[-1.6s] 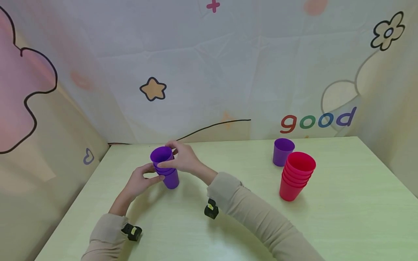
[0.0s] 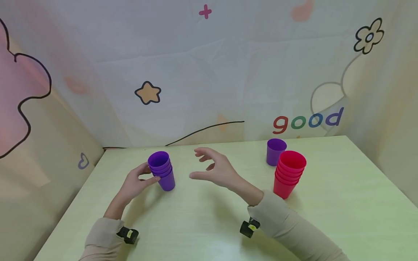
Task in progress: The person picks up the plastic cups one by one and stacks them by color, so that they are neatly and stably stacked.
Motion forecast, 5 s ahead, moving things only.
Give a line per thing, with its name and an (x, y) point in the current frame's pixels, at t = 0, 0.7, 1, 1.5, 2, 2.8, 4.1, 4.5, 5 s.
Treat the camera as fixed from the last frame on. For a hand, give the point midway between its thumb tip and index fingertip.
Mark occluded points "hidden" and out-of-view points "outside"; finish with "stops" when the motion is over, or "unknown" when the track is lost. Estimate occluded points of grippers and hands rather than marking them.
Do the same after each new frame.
stack of red plastic cups: (289, 174) (289, 174) (289, 174) (289, 174) (289, 174) (284, 172) (264, 164) (257, 160) (251, 153)
left hand: (164, 166) (161, 156) stops
right hand: (195, 160) (234, 164) (253, 163) (282, 159) (292, 156) (285, 156) (264, 148) (257, 144) (252, 138)

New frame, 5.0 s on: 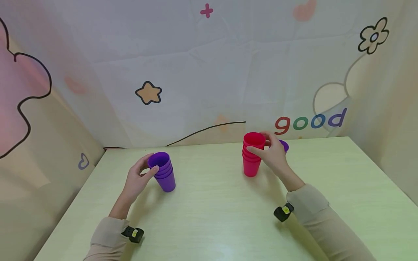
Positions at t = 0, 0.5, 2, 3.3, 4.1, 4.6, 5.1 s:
purple plastic cup: (283, 146) (283, 146) (283, 146) (279, 152) (277, 163) (270, 168) (255, 171)
right hand: (254, 139) (251, 134) (277, 144) (276, 145) (277, 152) (269, 158) (255, 160)

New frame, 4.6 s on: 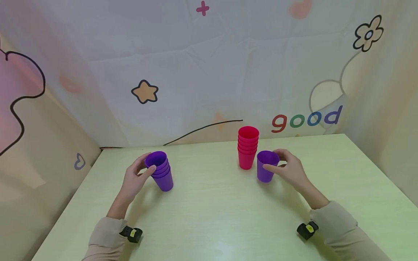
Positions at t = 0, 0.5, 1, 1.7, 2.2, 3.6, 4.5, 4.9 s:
purple plastic cup: (266, 166) (252, 168) (237, 164) (212, 146) (193, 140) (156, 141) (152, 148) (154, 152)
right hand: (266, 156) (253, 159) (238, 155) (214, 138) (197, 132) (160, 134) (157, 140) (159, 145)

